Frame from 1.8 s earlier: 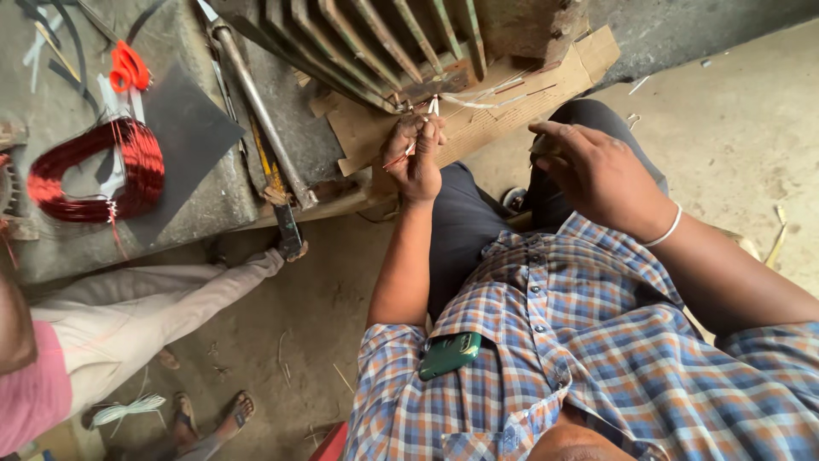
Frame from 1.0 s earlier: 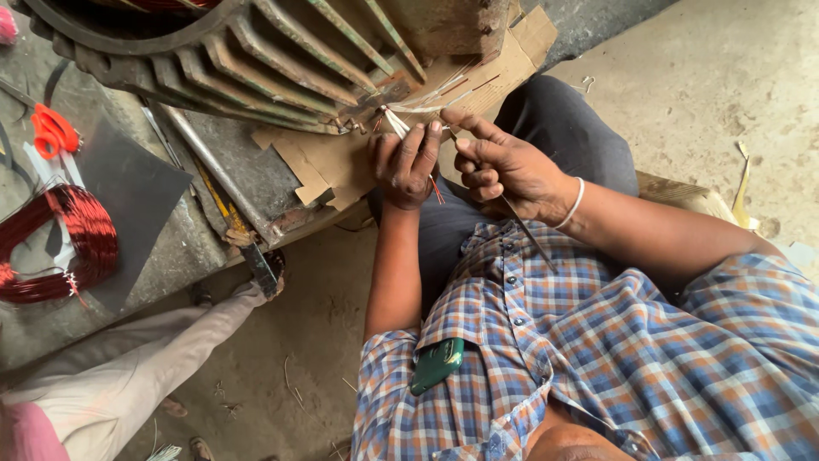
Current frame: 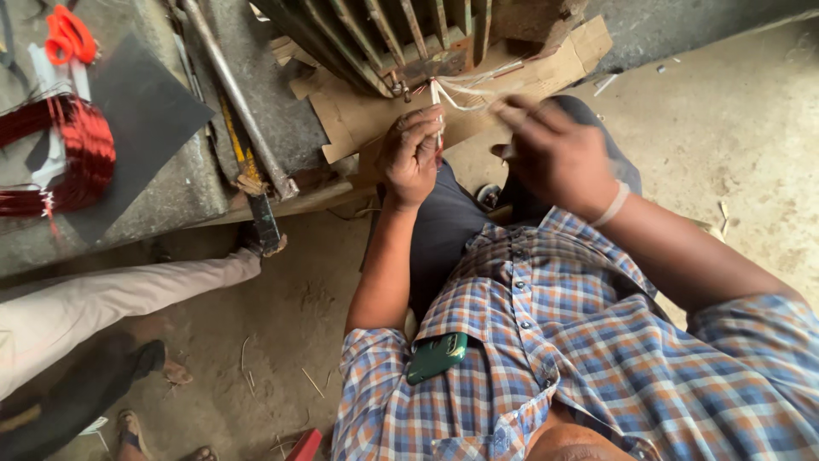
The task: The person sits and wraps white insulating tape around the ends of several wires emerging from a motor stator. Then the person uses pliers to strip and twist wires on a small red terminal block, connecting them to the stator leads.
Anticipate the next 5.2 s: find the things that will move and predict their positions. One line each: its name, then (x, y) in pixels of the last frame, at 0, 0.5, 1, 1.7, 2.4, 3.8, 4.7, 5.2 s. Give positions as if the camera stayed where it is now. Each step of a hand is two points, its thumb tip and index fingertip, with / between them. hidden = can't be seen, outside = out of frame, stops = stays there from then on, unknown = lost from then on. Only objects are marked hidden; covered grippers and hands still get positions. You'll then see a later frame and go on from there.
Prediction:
thin metal hacksaw blade: (611, 169) (574, 149) (570, 166) (535, 154) (572, 151) hidden (544, 51) (542, 59)
bunch of white-sleeved copper lead wires: (438, 110) (443, 108) (438, 111) (441, 114) (442, 108) (441, 109) (448, 109) (457, 112)
left hand: (437, 125)/(436, 123) (451, 125)/(445, 121) (436, 128)/(437, 124) (446, 139)/(462, 138) (465, 258)/(461, 234) (442, 114)/(442, 97) (454, 118)/(452, 113) (449, 123)/(463, 121)
right hand: (497, 156)/(496, 103) (558, 162)/(557, 129) (552, 177)/(553, 150) (516, 167)/(512, 128) (557, 165)/(555, 129) (444, 141)/(438, 119) (475, 125)/(476, 107) (483, 140)/(499, 133)

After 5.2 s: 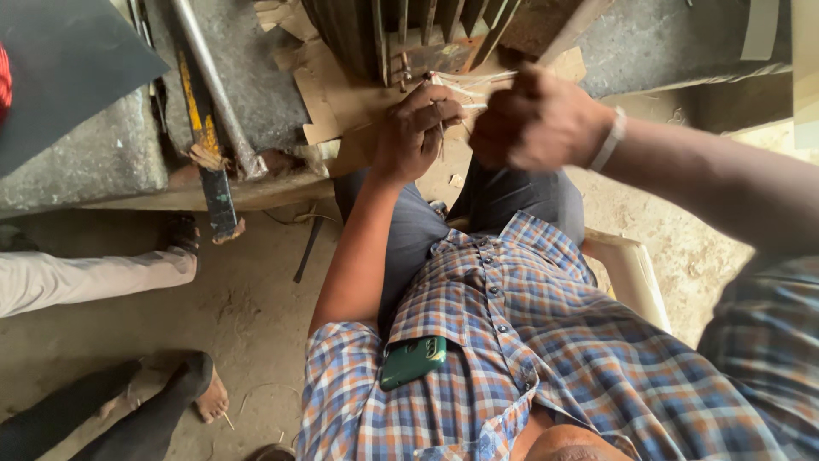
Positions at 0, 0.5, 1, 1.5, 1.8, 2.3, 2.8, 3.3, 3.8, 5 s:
thin metal hacksaw blade: (548, 58) (533, 47) (618, 49) (645, 68) (599, 70) (603, 107) (552, 152) (507, 192) (540, 194) (509, 200)
left hand: (442, 113)/(459, 111) (450, 113)/(458, 108) (450, 121)/(462, 115) (445, 120)/(460, 114) (447, 118)/(461, 110) (444, 118)/(460, 111) (457, 117)/(462, 112) (469, 111)/(461, 103) (470, 107)/(461, 103) (455, 120)/(469, 109)
right hand: (482, 130)/(499, 124) (468, 108)/(491, 106) (508, 116)/(514, 108) (517, 137)/(516, 134) (475, 147)/(501, 114) (490, 161)/(517, 127) (493, 174)/(519, 149) (478, 148)/(474, 112) (518, 147)/(522, 108) (508, 128)/(502, 125)

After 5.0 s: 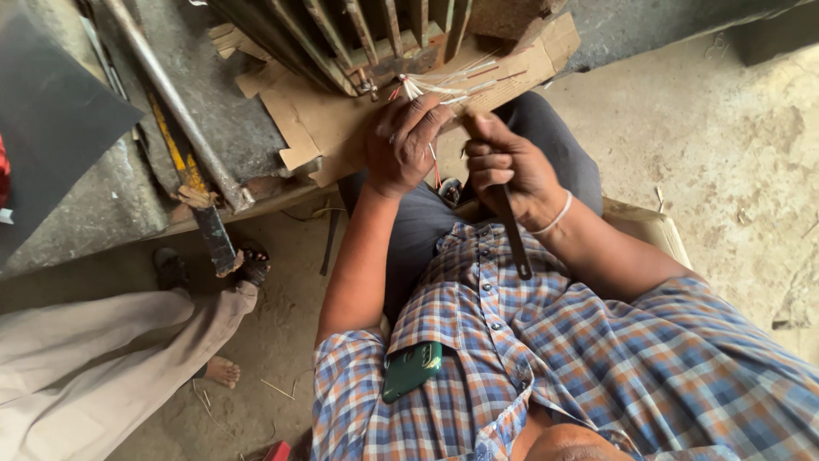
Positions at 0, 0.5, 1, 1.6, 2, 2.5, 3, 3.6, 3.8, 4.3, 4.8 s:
thin metal hacksaw blade: (499, 199) (617, 177) (524, 12) (525, 28) (472, 20) (565, 25) (551, 101) (569, 130) (574, 139) (494, 169) (525, 196)
bunch of white-sleeved copper lead wires: (425, 102) (419, 102) (418, 98) (419, 96) (409, 91) (424, 96) (422, 101) (419, 101) (417, 98) (413, 93) (423, 96)
left hand: (432, 119)/(445, 106) (437, 118)/(437, 111) (425, 105)/(424, 100) (417, 113)/(425, 99) (421, 107)/(426, 99) (435, 112)/(429, 109) (433, 116)/(429, 108) (432, 115)/(429, 114) (429, 111)/(423, 102) (427, 102)/(420, 96) (437, 105)/(429, 99)
right hand: (490, 120)/(484, 118) (578, 103)/(551, 85) (474, 94)/(486, 81) (503, 100)/(508, 86) (441, 103)/(455, 80) (482, 136)/(487, 93) (471, 174)/(496, 158) (491, 172)/(515, 167) (515, 141)/(506, 121) (443, 145)/(438, 100) (486, 148)/(487, 98)

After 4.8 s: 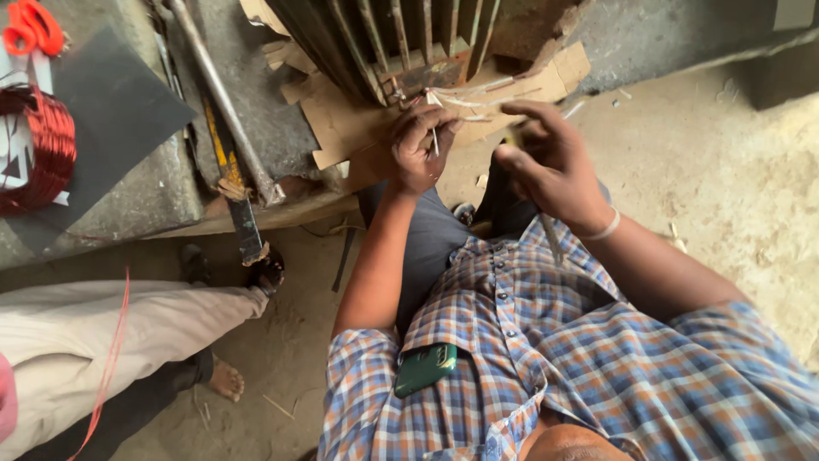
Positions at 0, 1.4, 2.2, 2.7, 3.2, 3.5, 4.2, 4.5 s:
thin metal hacksaw blade: (537, 205) (619, 153) hidden hidden hidden hidden (569, 88) hidden
bunch of white-sleeved copper lead wires: (445, 113) hidden hidden (444, 63) (442, 84) (441, 97) (439, 125) (445, 122)
left hand: (457, 121)/(451, 115) (479, 88)/(481, 74) (476, 47)/(480, 38) (474, 58)/(477, 48) (470, 70)/(469, 57) (478, 86)/(472, 70) (432, 146)/(447, 136) (458, 151)/(458, 140)
right hand: (501, 158)/(504, 114) (601, 72)/(602, 77) (540, 42)/(542, 42) (528, 51)/(528, 44) (516, 53)/(515, 44) (491, 88)/(514, 75) (460, 163)/(472, 140) (517, 203)/(513, 182)

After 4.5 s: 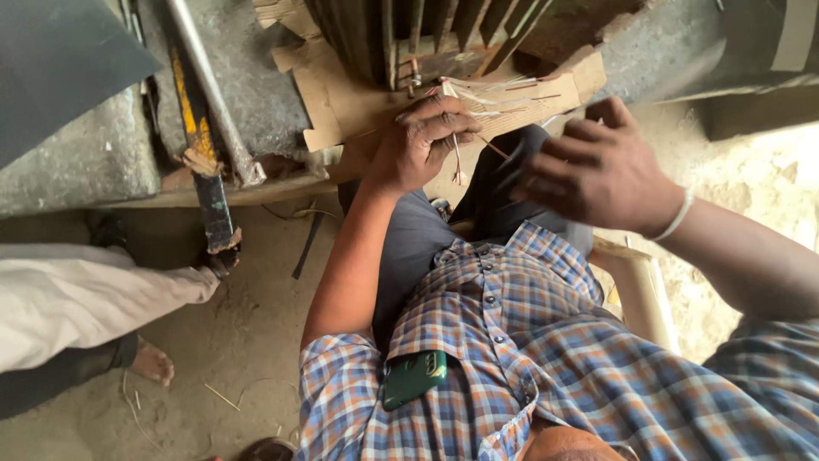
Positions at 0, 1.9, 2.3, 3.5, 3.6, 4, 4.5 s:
thin metal hacksaw blade: hidden hidden hidden hidden hidden (465, 133) (523, 147)
bunch of white-sleeved copper lead wires: (458, 108) hidden hidden (449, 97) (451, 97) (432, 89) (438, 96)
left hand: (467, 139)/(469, 128) (508, 58)/(513, 44) (497, 82)/(498, 72) (456, 108)/(453, 106) (453, 109)/(451, 108) (429, 100)/(440, 101) (426, 99)/(431, 103)

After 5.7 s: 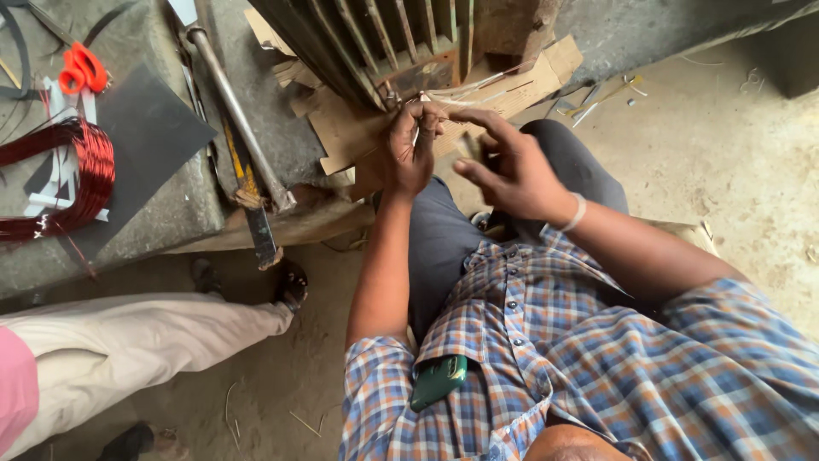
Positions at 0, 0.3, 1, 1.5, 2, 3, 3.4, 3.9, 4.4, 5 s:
thin metal hacksaw blade: (493, 173) (497, 195) hidden hidden (524, 213) (561, 75) (625, 108) hidden hidden (598, 50)
bunch of white-sleeved copper lead wires: (435, 113) (441, 114) (462, 99) (456, 112) (455, 116) (449, 112) (454, 116) (459, 107) stops
left hand: (433, 116)/(439, 116) (439, 113)/(440, 105) (451, 121)/(460, 103) (463, 132)/(464, 126) (470, 134)/(472, 122) (458, 136)/(461, 128) (447, 129)/(446, 123) (457, 117)/(453, 105) (459, 113)/(456, 104) (464, 127)/(469, 118)
right hand: (462, 162)/(458, 112) (459, 138)/(451, 112) (476, 131)/(493, 100) (551, 121)/(558, 112) (501, 155)/(488, 120) (502, 139)/(495, 132) (533, 151)/(548, 117) (497, 157)/(505, 126) (509, 121)/(500, 106) (490, 149)/(512, 122)

